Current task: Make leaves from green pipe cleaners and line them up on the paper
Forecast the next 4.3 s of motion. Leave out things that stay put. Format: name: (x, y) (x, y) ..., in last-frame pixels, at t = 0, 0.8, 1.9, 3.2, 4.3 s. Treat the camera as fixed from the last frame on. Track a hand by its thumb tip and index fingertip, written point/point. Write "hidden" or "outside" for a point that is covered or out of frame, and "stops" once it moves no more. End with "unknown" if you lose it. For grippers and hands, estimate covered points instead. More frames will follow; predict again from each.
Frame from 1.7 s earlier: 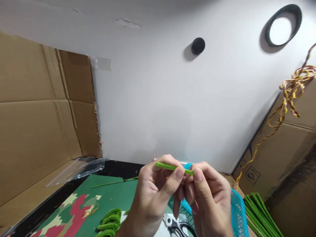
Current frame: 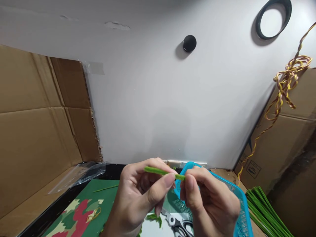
small folded green pipe cleaner leaf: (165, 173) (165, 169) (172, 167) (191, 194) (205, 192)
left hand: (178, 173)/(176, 183) (173, 169)/(175, 175) (175, 167)/(177, 162) (182, 193)/(199, 200) unknown
right hand: (186, 176)/(182, 194) (183, 183)/(174, 194) (179, 174)/(175, 186) (198, 202)/(207, 185) (206, 200)/(200, 164)

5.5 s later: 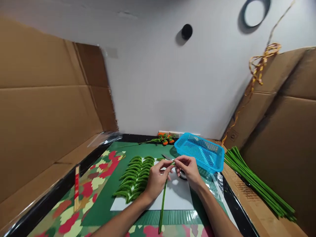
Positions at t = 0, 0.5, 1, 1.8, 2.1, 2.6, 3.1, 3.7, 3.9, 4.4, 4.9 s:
small folded green pipe cleaner leaf: (174, 162) (174, 166) (174, 164) (172, 163) (172, 164) (171, 165) (171, 163) (172, 162) (176, 163) (181, 163) (183, 165)
left hand: (175, 165)/(175, 165) (175, 167)/(176, 169) (175, 167)/(176, 167) (171, 164)/(172, 168) (172, 164)/(172, 169) (169, 164)/(170, 171) (171, 162)/(173, 163) (175, 162)/(176, 166) (178, 164)/(180, 165) (184, 167)/(185, 165) (186, 166)/(182, 169)
right hand: (174, 161)/(174, 162) (175, 164)/(175, 166) (175, 162)/(175, 163) (173, 164)/(172, 167) (174, 162)/(174, 167) (172, 163)/(172, 168) (174, 161)/(172, 166) (173, 163)/(174, 171) (174, 163)/(175, 165) (178, 162)/(178, 158) (183, 163)/(185, 172)

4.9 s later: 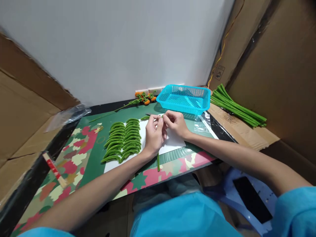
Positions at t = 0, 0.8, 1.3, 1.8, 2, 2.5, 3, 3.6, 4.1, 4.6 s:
small folded green pipe cleaner leaf: (162, 117) (165, 121) (165, 122) (163, 122) (164, 124) (163, 126) (161, 126) (160, 126) (160, 126) (160, 122)
left hand: (165, 116)/(163, 121) (164, 123)/(163, 126) (165, 123)/(164, 126) (163, 123)/(163, 127) (162, 124)/(162, 129) (161, 125)/(162, 132) (162, 126)/(161, 132) (161, 125)/(161, 130) (160, 124)/(162, 129) (161, 121)/(162, 125)
right hand: (162, 115)/(167, 123) (164, 125)/(168, 130) (165, 123)/(169, 130) (166, 126)/(166, 127) (166, 126)/(165, 123) (165, 126)/(164, 126) (165, 126)/(162, 127) (165, 127)/(163, 127) (165, 126)/(165, 127) (162, 119)/(164, 125)

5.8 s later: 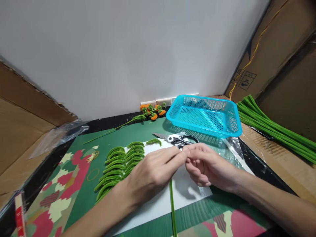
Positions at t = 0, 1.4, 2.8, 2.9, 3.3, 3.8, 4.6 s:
small folded green pipe cleaner leaf: hidden (185, 160) (186, 158) (184, 156) (183, 156) (186, 157) (193, 153)
left hand: (179, 162)/(189, 163) (188, 160)/(187, 165) (184, 162)/(190, 167) (186, 160)/(189, 166) (190, 157)/(187, 163) (189, 160)/(189, 168) (186, 162)/(186, 171)
right hand: (183, 151)/(190, 163) (196, 164)/(189, 167) (194, 152)/(195, 170) (193, 154)/(194, 169) (192, 160)/(191, 167) (193, 158)/(193, 165) (198, 156)/(197, 165)

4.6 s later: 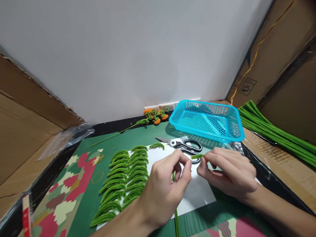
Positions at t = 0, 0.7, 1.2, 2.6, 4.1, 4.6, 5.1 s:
small folded green pipe cleaner leaf: (197, 157) (192, 163) (192, 166) (192, 167) (186, 159) stops
left hand: (190, 165)/(190, 174) (189, 169)/(189, 178) (189, 172)/(187, 183) (192, 172)/(188, 186) (224, 211)/(199, 233) (194, 182)/(189, 183) (178, 167)/(176, 170)
right hand: (202, 159)/(201, 168) (197, 161)/(195, 170) (196, 165)/(195, 175) (195, 168)/(191, 174) (190, 161)/(188, 168) (189, 168)/(192, 176) (186, 168)/(194, 177)

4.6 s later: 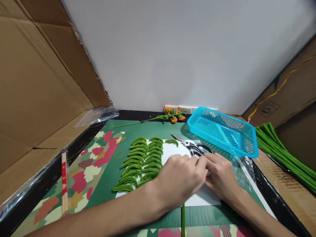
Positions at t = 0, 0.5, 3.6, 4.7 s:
left hand: (207, 177)/(201, 177) (191, 162)/(188, 164) unknown
right hand: (201, 165)/(202, 173) (199, 164)/(205, 174) (295, 58)/(280, 79) unknown

